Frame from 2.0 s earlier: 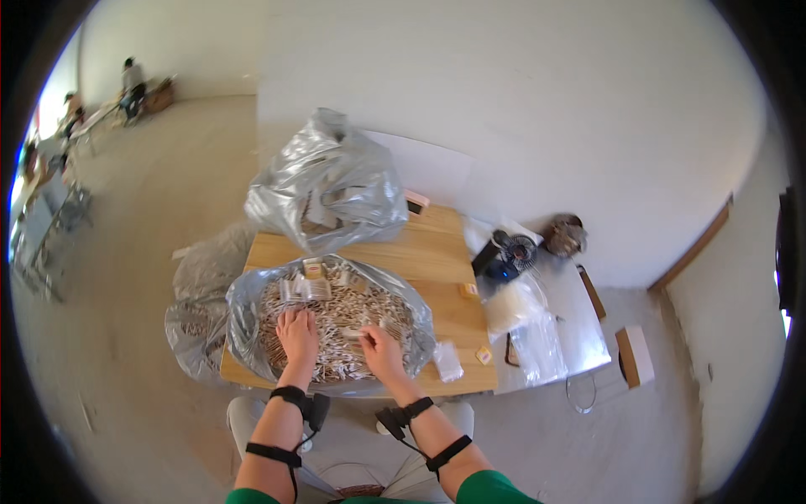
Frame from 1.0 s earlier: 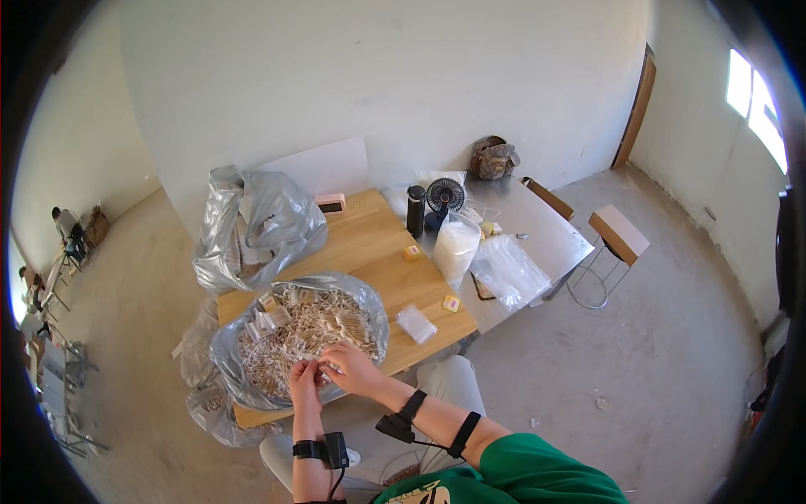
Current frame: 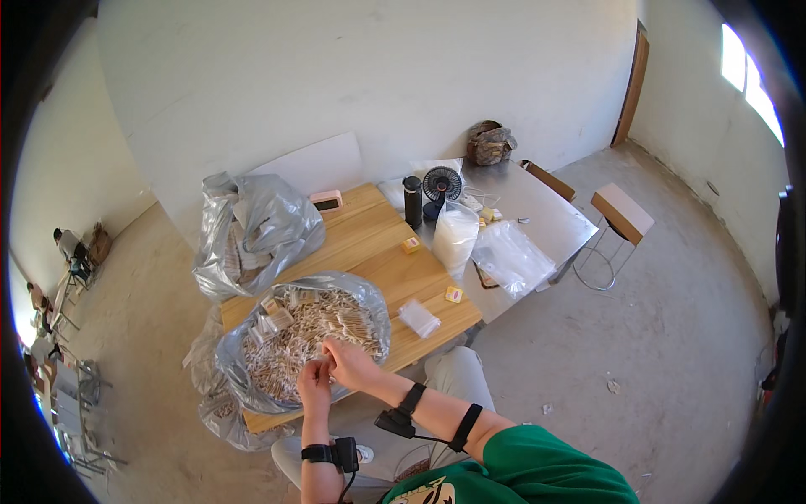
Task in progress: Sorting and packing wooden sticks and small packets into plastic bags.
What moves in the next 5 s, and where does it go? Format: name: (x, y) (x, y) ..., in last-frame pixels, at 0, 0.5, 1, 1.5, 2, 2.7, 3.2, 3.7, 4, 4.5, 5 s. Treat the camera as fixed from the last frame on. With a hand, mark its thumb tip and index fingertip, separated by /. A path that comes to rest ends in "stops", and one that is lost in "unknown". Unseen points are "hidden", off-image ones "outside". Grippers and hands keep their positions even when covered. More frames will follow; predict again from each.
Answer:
small clear cotton swab packet: (325, 357) (329, 364) (328, 349) (321, 348) (318, 342) (331, 358) (305, 363) (296, 373) (309, 372) (414, 341) (424, 319)
small yellow label card: hidden hidden (324, 352) (322, 348) (320, 343) (331, 358) (321, 349) (321, 345) (351, 332) (453, 294) (454, 294)
left hand: (325, 364)/(324, 367) (328, 371)/(324, 375) (315, 352)/(316, 353) (326, 349)/(317, 350) (303, 347)/(303, 351) (312, 350)/(313, 361) (287, 362)/(290, 372) (274, 375)/(277, 386) (287, 373)/(295, 382) (399, 326)/(399, 331) (418, 303)/(416, 303)
right hand: (331, 360)/(327, 347) (336, 361)/(332, 353) (350, 345)/(345, 338) (325, 339)/(326, 338) (335, 329)/(334, 336) (334, 338)/(342, 343) (340, 325)/(347, 323) (323, 347)/(324, 347) (362, 330)/(362, 329) (462, 300)/(460, 296) (436, 310)/(436, 300)

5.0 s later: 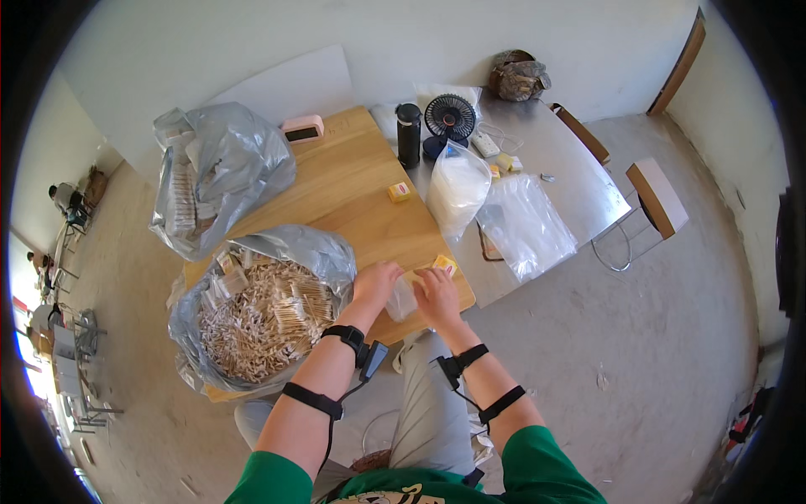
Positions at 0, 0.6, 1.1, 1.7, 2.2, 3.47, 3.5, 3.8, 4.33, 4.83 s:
small clear cotton swab packet: (402, 294) hidden hidden hidden hidden hidden hidden hidden (386, 298) (386, 298)
small clear cotton swab packet: (247, 261) (247, 261) (247, 261) (247, 261) (247, 261) (254, 261) (255, 257) (255, 253) (259, 324) (274, 315)
left hand: (398, 271)/(396, 270) (279, 331)/(267, 317) (250, 330)/(236, 324) (256, 328)/(242, 319) unknown
right hand: (418, 285)/(420, 273) (378, 304)/(378, 278) (383, 298)/(385, 271) (389, 300)/(396, 270) (401, 298)/(403, 269) (266, 274)/(262, 264) (264, 267)/(261, 257) (263, 258)/(263, 249) (278, 323)/(264, 318) (286, 316)/(278, 308)

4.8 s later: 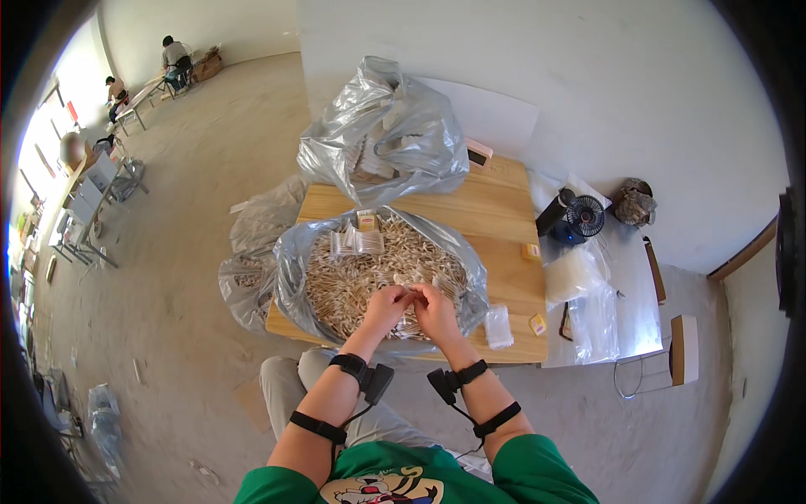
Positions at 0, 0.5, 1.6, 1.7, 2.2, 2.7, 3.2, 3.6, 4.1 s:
small clear cotton swab packet: (411, 292) (409, 284) (407, 275) (405, 275) (409, 287) (379, 278) (364, 261) (352, 278) (377, 294)
small yellow label card: hidden hidden hidden hidden hidden hidden (392, 271) (400, 280) (538, 322)
left hand: (411, 295)/(406, 301) (412, 301)/(405, 300) (395, 267)/(393, 271) (394, 265)/(392, 269) (401, 272)/(391, 281) (358, 264)/(354, 272) (343, 249)/(343, 258) (328, 268)/(330, 279) (351, 279)/(353, 289)
right hand: (419, 298)/(417, 288) (429, 289)/(427, 280) (427, 275)/(420, 277) (427, 278)/(418, 281) (424, 274)/(423, 279) (438, 258)/(440, 267) (399, 286)/(396, 273) (401, 282)/(400, 270) (537, 330)/(539, 323)

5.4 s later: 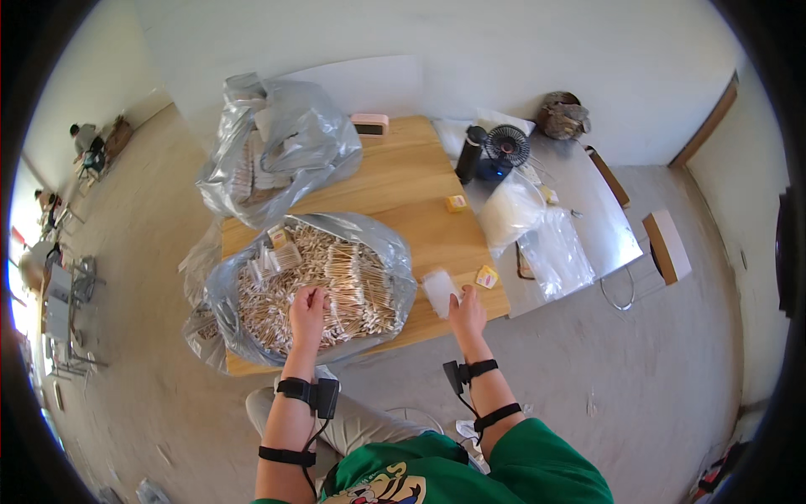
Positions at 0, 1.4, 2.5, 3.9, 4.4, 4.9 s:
small clear cotton swab packet: hidden (335, 290) (343, 312) (346, 298) (337, 307) (333, 301)
left hand: (322, 290)/(323, 294) (323, 288)/(327, 292) (338, 314)/(333, 315) (320, 292)/(318, 301) (315, 296)/(314, 300) (311, 294)/(311, 299)
right hand: (455, 298)/(463, 291) (359, 298)/(356, 283) (348, 298)/(342, 291) (364, 282)/(366, 284) (353, 285)/(357, 290) (346, 276)/(354, 282)

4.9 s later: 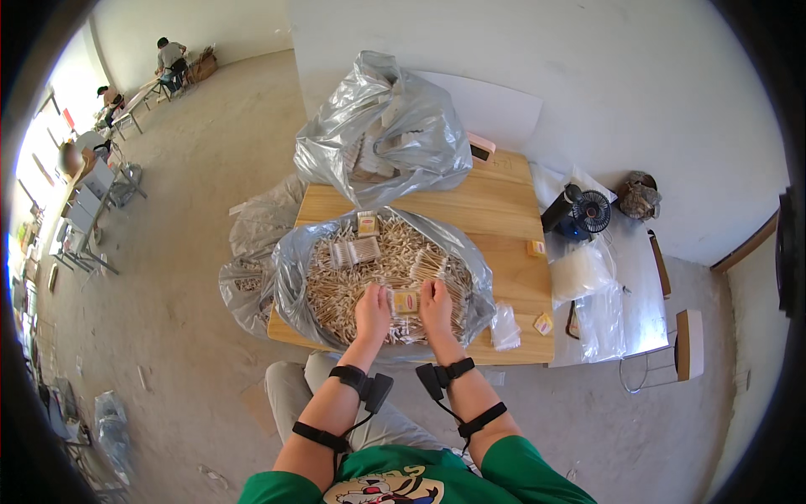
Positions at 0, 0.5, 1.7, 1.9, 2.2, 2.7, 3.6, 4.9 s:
small clear cotton swab packet: (403, 301) (380, 294) (362, 295) (383, 301) (436, 327) (441, 328) hidden (504, 328)
small clear cotton swab packet: (343, 253) (343, 253) (343, 253) (343, 253) (343, 253) (343, 253) (344, 248) (421, 311)
small yellow label card: (404, 301) (405, 292) (520, 302) (536, 319) (538, 320) stops
left hand: (384, 288)/(381, 293) (361, 282)/(358, 286) (336, 285)/(337, 297) (357, 286)/(358, 297) (423, 308)/(421, 316) (443, 308)/(437, 311) (356, 266)/(354, 239) (407, 315)/(410, 325)
right hand: (424, 282)/(427, 289) (422, 273)/(428, 286) (525, 306)/(529, 306) (545, 320)/(548, 319) (541, 326)/(543, 326) (511, 334)/(519, 328) (483, 325)/(493, 305) (432, 303)/(438, 292)

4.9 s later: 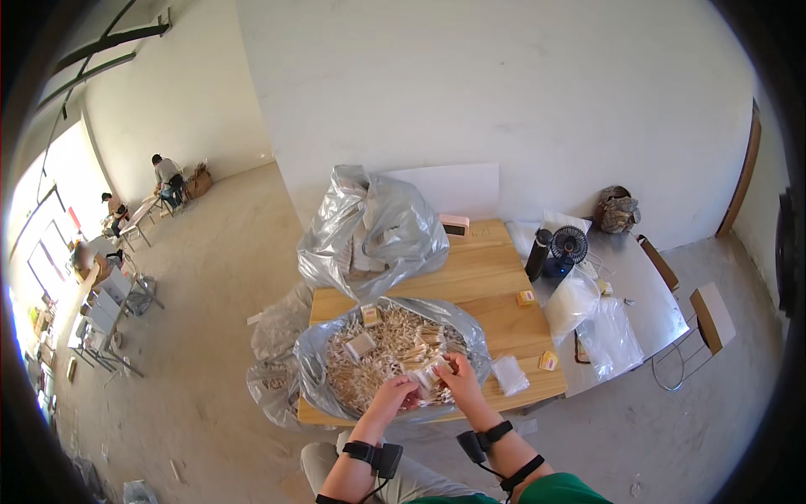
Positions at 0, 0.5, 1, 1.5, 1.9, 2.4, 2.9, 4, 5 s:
small clear cotton swab packet: (428, 375) (430, 379) (433, 371) (437, 367) (427, 355) (422, 360) (420, 362) (395, 362) (387, 369)
small yellow label card: hidden hidden hidden hidden hidden hidden hidden (416, 361) (500, 370)
left hand: (416, 381)/(421, 389) (432, 376)/(431, 383) (434, 377)/(432, 384) (439, 387)/(432, 389) (412, 357)/(412, 360) (413, 358)/(411, 359) (396, 351)/(400, 358) (375, 349)/(376, 361) (362, 356)/(367, 368)
right hand: (437, 367)/(442, 358) (436, 380)/(435, 368) (441, 376)/(442, 366) (450, 373)/(447, 364) (452, 358)/(446, 349) (429, 347)/(429, 349) (437, 354)/(436, 358) (424, 355)/(426, 355) (508, 378)/(506, 371)

